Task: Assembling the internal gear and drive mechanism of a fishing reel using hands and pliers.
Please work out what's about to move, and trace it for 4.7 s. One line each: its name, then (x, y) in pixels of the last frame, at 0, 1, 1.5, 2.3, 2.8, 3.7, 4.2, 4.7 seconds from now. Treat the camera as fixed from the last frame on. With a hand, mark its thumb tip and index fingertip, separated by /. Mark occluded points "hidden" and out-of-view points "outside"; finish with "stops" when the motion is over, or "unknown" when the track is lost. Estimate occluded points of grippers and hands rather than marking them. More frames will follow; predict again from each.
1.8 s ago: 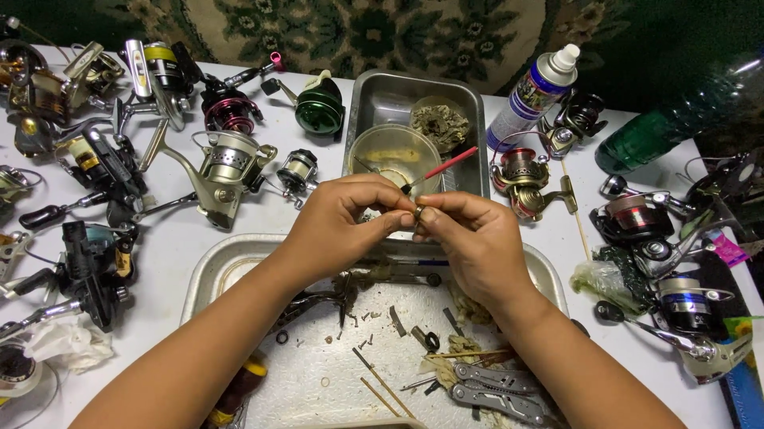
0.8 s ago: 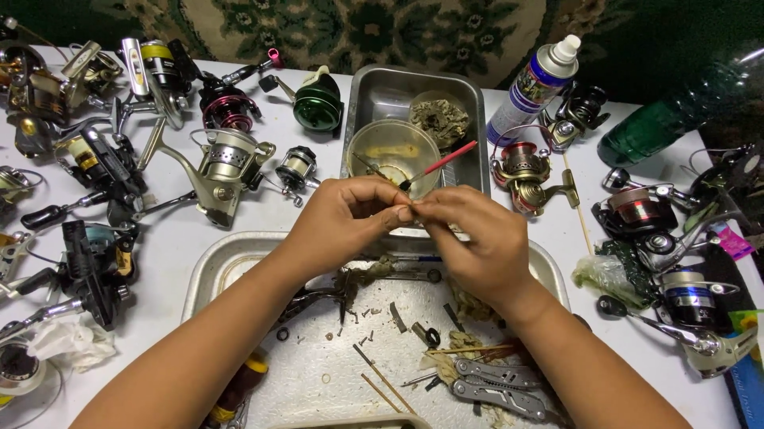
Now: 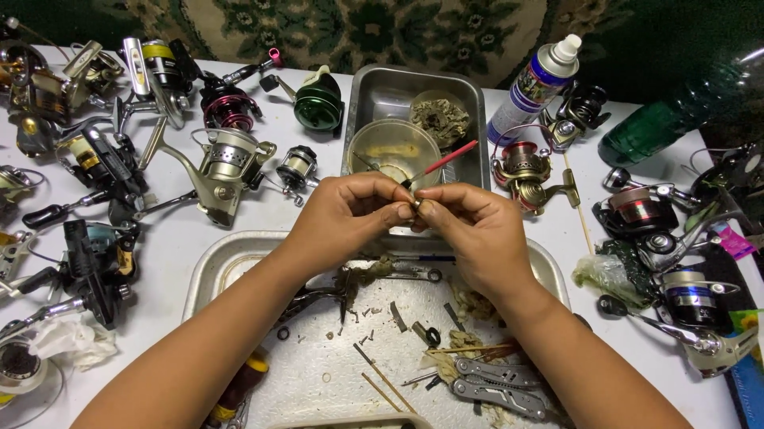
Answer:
left hand: (412, 217)/(413, 212) (412, 208)/(412, 207) (412, 207)/(414, 208) (403, 200)/(409, 198) (406, 204)/(410, 198) (407, 211)/(409, 207) stops
right hand: (422, 207)/(421, 193) (424, 205)/(423, 198) (421, 204)/(419, 198) (429, 199)/(423, 191) (421, 203)/(419, 196) (425, 207)/(418, 202) (423, 205)/(416, 195) (423, 207)/(414, 208)

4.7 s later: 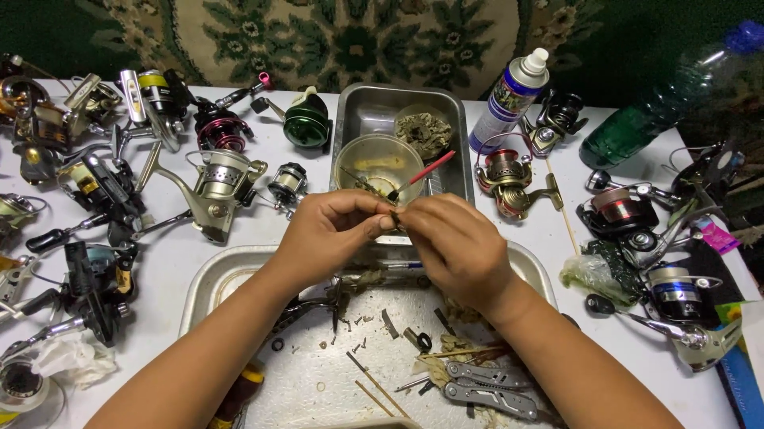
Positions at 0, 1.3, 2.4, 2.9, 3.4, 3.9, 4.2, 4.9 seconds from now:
small dark metal reel part: (396, 218) (397, 215) (397, 212) (396, 208) (395, 209) (408, 195) (409, 198) (396, 211)
left hand: (389, 223)/(393, 217) (388, 219)/(392, 219) (395, 221)/(398, 215) (392, 211)/(394, 209) (392, 212)/(394, 210) (386, 211)/(391, 206) (383, 204)/(388, 201) (391, 212)/(396, 213)
right hand: (402, 217)/(393, 218) (403, 220)/(397, 217) (403, 211)/(402, 208) (403, 212)/(397, 209) (405, 214)/(400, 210) (421, 198)/(416, 183) (421, 200)/(415, 190) (401, 222)/(398, 212)

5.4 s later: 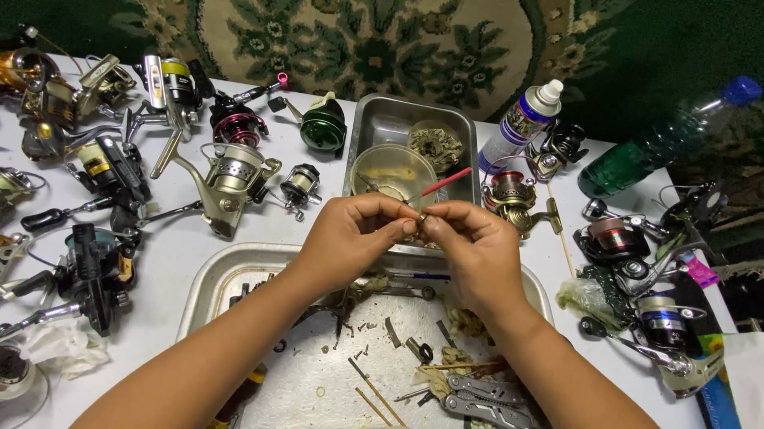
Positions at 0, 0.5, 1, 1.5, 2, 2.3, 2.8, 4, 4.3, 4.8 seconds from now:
left hand: (416, 223)/(419, 219) (416, 221)/(416, 218) (411, 221)/(414, 213) (402, 209)/(405, 198) (409, 215)/(411, 209) (408, 210)/(410, 210) (413, 215)/(415, 209) (410, 214)/(416, 214) (408, 208)/(415, 209) (405, 205)/(408, 208)

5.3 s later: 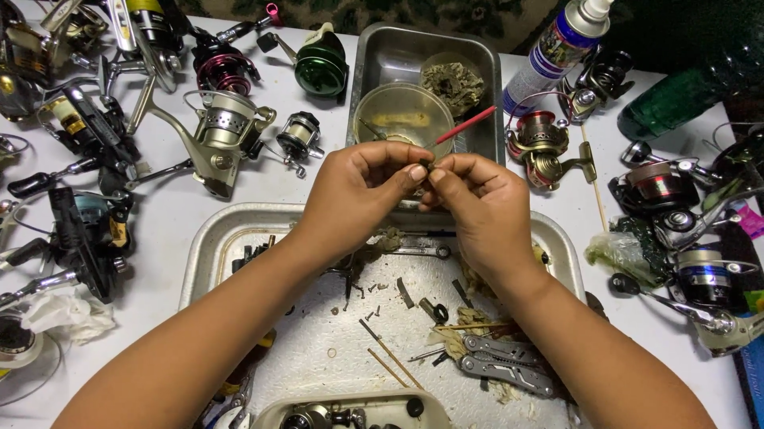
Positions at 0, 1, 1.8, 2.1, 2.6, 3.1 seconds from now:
small dark metal reel part: (429, 168) (428, 159) (475, 148) (492, 136) (477, 151) (473, 134)
left hand: (422, 164)/(429, 151) (422, 162)/(422, 151) (426, 179)/(431, 166) (433, 243)/(447, 239) (428, 268)/(447, 255) (435, 220)/(457, 209)
right hand: (435, 172)/(437, 170) (434, 168)/(434, 166) (474, 149)/(485, 153) (492, 136)/(511, 130) (475, 164)/(480, 144) (475, 145)/(476, 126)

